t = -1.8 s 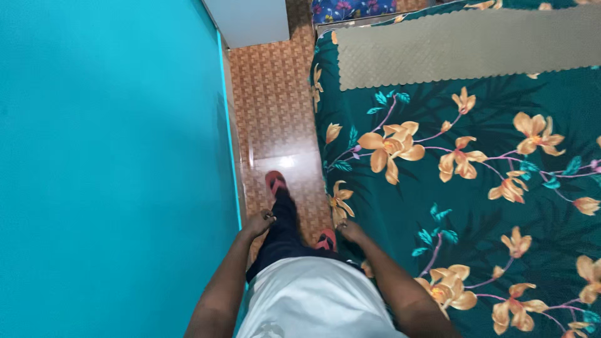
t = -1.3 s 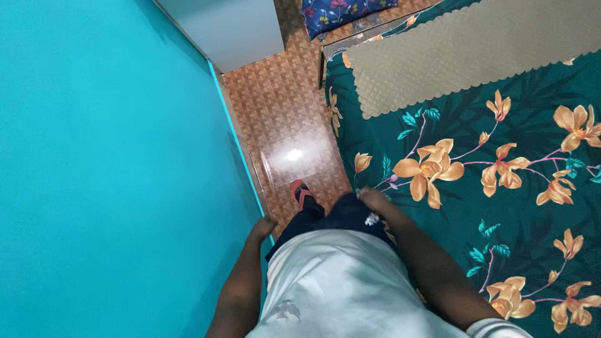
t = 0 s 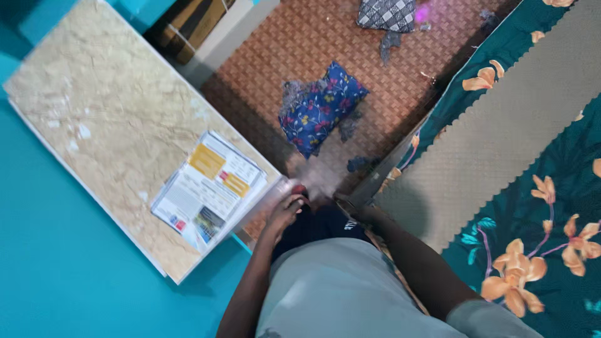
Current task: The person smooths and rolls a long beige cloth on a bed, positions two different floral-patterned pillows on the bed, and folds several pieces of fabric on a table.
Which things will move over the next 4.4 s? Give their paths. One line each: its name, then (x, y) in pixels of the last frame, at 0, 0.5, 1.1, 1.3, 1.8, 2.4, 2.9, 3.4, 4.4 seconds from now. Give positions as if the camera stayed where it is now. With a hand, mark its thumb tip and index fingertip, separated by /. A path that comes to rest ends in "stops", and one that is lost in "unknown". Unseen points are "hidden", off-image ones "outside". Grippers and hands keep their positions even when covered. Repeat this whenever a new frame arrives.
left hand: (301, 202)/(303, 198) (312, 152)/(316, 152) (390, 65)/(389, 69) (411, 31)/(408, 37) outside outside outside outside outside
right hand: (342, 211)/(337, 197) (359, 166)/(363, 170) (421, 75)/(419, 80) (436, 60)/(430, 66) outside/(468, 8) outside outside outside outside

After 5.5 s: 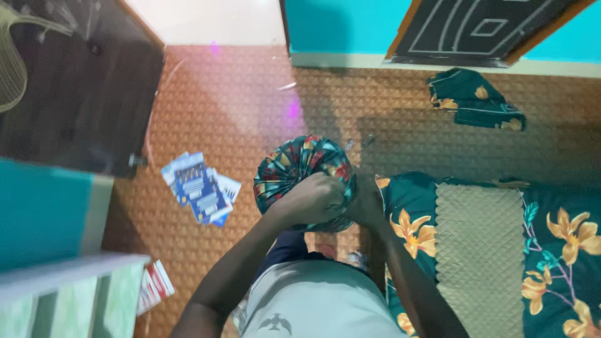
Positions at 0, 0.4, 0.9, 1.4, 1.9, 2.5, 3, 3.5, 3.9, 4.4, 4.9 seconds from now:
green patterned bolster pillow: (302, 177) (315, 110) (393, 48) (504, 51) outside outside outside outside outside outside outside
left hand: (337, 214)/(335, 208) (352, 135)/(352, 131) (428, 45)/(431, 28) (462, 29)/(457, 37) (569, 32)/(566, 43) outside outside outside outside outside outside
right hand: (331, 207)/(347, 169) (345, 156)/(358, 146) (392, 81)/(394, 82) (536, 37)/(528, 40) outside outside outside outside outside outside outside

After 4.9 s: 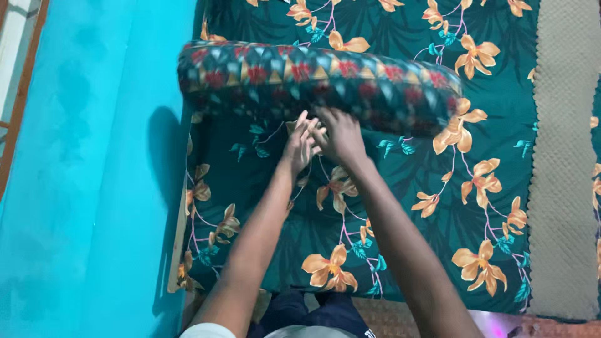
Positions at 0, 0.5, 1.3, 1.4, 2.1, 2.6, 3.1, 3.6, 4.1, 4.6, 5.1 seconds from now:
green patterned bolster pillow: (319, 86) (327, 46) stops
left hand: (302, 125)/(308, 116) (266, 269)/(261, 272) (341, 274)/(339, 271) (360, 291)/(357, 288) outside outside outside outside outside outside outside
right hand: (313, 140)/(319, 115) (331, 295)/(332, 284) (371, 295)/(372, 290) (382, 320)/(382, 317) outside outside outside outside outside outside outside

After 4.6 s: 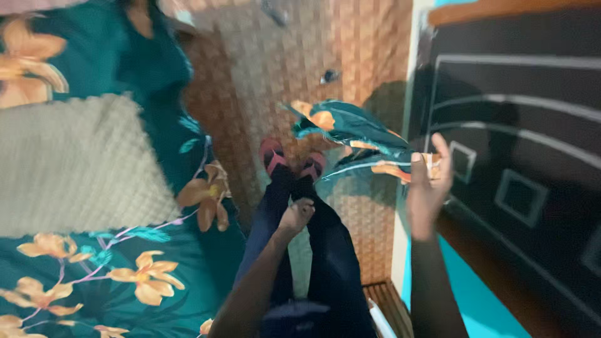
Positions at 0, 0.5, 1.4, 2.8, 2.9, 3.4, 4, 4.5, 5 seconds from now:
green floral pillowcase: (362, 141) (358, 119) outside hidden hidden outside outside outside outside
left hand: (314, 208)/(311, 207) (267, 179)/(260, 160) outside unknown
right hand: (400, 165)/(417, 145) (593, 222)/(600, 184) unknown

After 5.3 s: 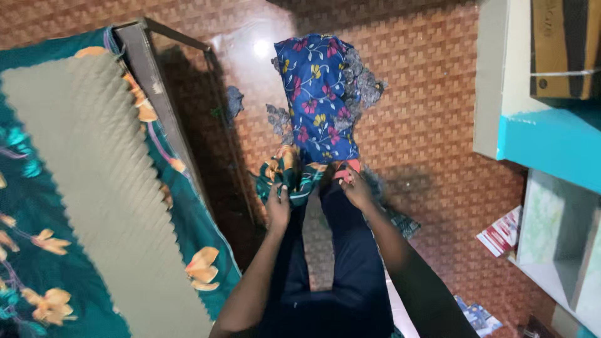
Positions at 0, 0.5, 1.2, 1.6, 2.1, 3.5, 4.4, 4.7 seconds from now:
green floral pillowcase: (289, 178) (301, 129) (302, 124) (293, 131) (302, 134) (292, 134) (276, 143) (274, 148)
blue floral pillow: (317, 99) (317, 99) (313, 93) (320, 97) (327, 98) (309, 107) (296, 107) (293, 112)
clump of grey pillow stuffing: (363, 85) (363, 85) (363, 85) (363, 85) (378, 96) (338, 90) (310, 103) (312, 104)
left hand: (285, 185)/(283, 182) (303, 135)/(304, 130) (314, 129)/(314, 124) (308, 132)/(308, 127) (320, 143)/(320, 140) (318, 140)/(317, 136) (304, 144)/(298, 132) (302, 150)/(303, 139)
right hand: (340, 182)/(347, 167) (339, 126)/(357, 107) (324, 119)/(330, 110) (335, 133)/(334, 134) (378, 106)/(387, 102) (336, 114)/(340, 111) (311, 124)/(326, 118) (299, 135)/(311, 126)

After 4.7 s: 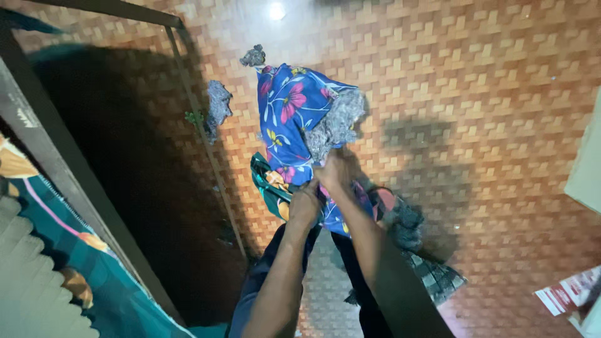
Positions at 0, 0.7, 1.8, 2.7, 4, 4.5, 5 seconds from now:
green floral pillowcase: (272, 186) outside hidden hidden hidden hidden hidden
left hand: (315, 192)/(317, 175) outside/(161, 322) unknown
right hand: (312, 165)/(331, 152) outside unknown

